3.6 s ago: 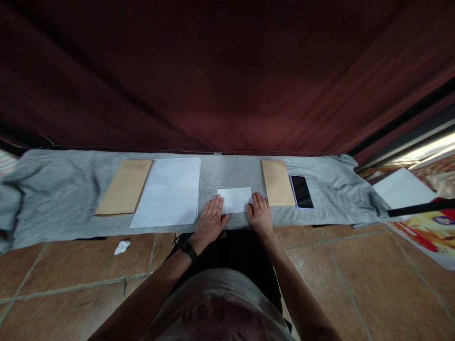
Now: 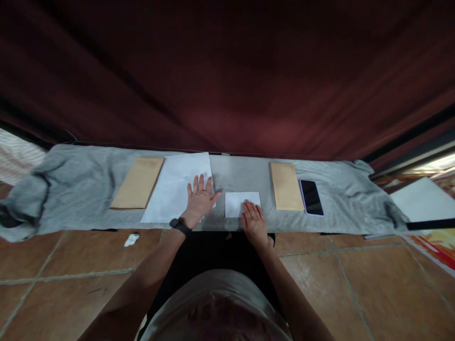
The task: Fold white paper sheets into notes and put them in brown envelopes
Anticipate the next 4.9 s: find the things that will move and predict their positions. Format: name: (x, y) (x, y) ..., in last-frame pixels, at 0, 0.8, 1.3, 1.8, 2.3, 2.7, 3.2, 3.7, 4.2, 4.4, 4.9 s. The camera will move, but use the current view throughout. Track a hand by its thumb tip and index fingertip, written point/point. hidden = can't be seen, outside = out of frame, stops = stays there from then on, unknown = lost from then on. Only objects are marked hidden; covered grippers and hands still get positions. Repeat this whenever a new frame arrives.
left hand: (219, 194)/(211, 179) (218, 207)/(221, 202) (249, 213)/(244, 197) (240, 215)/(236, 199) (240, 213)/(240, 199) (241, 210)/(242, 197) (238, 211)/(235, 196) (235, 212)/(232, 197) (230, 213)/(228, 199) (243, 223)/(243, 207) (237, 231)/(234, 212)
right hand: (244, 215)/(243, 204) (240, 213)/(239, 201) (240, 215)/(238, 200) (252, 210)/(254, 198) (248, 208)/(248, 197) (244, 205)/(244, 195) (249, 208)/(254, 195) (247, 214)/(249, 200) (249, 221)/(253, 207) stops

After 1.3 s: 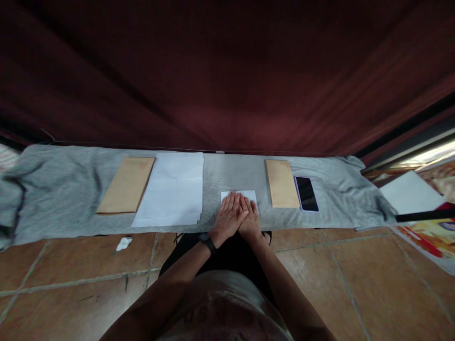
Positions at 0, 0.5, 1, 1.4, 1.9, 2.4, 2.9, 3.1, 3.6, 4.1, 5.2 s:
left hand: (245, 213)/(240, 196) (236, 215)/(232, 199) (236, 213)/(236, 199) (238, 210)/(238, 196) (235, 211)/(230, 196) (231, 212)/(227, 196) (227, 214)/(223, 199) (240, 223)/(239, 207) (233, 232)/(230, 212) (231, 228)/(229, 211) (232, 211)/(230, 196)
right hand: (237, 214)/(234, 200) (248, 210)/(250, 197) (244, 208)/(244, 196) (240, 205)/(240, 194) (245, 207)/(250, 194) (243, 214)/(245, 200) (246, 221)/(249, 206) (246, 221)/(250, 206) (248, 222)/(251, 207) (234, 217)/(233, 204) (246, 207)/(250, 194)

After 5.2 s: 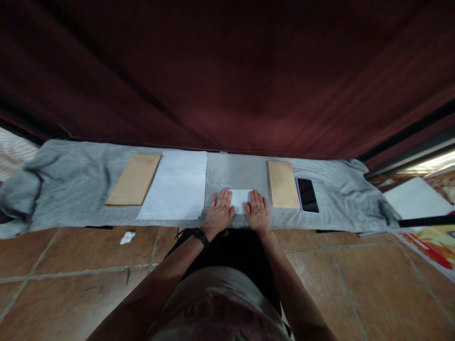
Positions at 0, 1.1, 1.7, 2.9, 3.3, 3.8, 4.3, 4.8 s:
left hand: (232, 208)/(231, 194) (229, 211)/(225, 195) (230, 212)/(233, 199) (226, 203)/(224, 186) (224, 202)/(227, 190) (224, 203)/(229, 196) stops
right hand: (246, 205)/(251, 193) (256, 202)/(256, 201) (253, 200)/(253, 202) (253, 205)/(252, 206) (253, 207)/(257, 202) (255, 207)/(257, 202) (260, 204)/(271, 196) (253, 206)/(255, 197)

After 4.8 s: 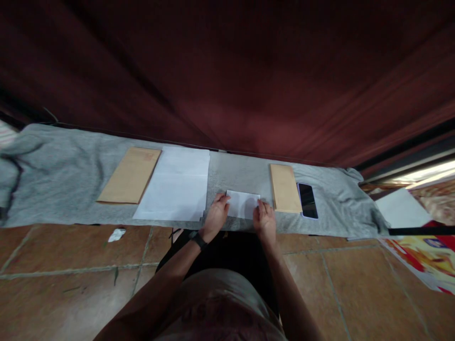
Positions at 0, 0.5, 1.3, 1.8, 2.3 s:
left hand: (226, 205)/(232, 200) (227, 207)/(233, 202) (245, 214)/(241, 198) (238, 213)/(236, 197) (236, 213)/(233, 198)
right hand: (256, 210)/(257, 200) (238, 216)/(239, 203) (242, 216)/(243, 202) (249, 214)/(253, 202) (256, 214)/(259, 202)

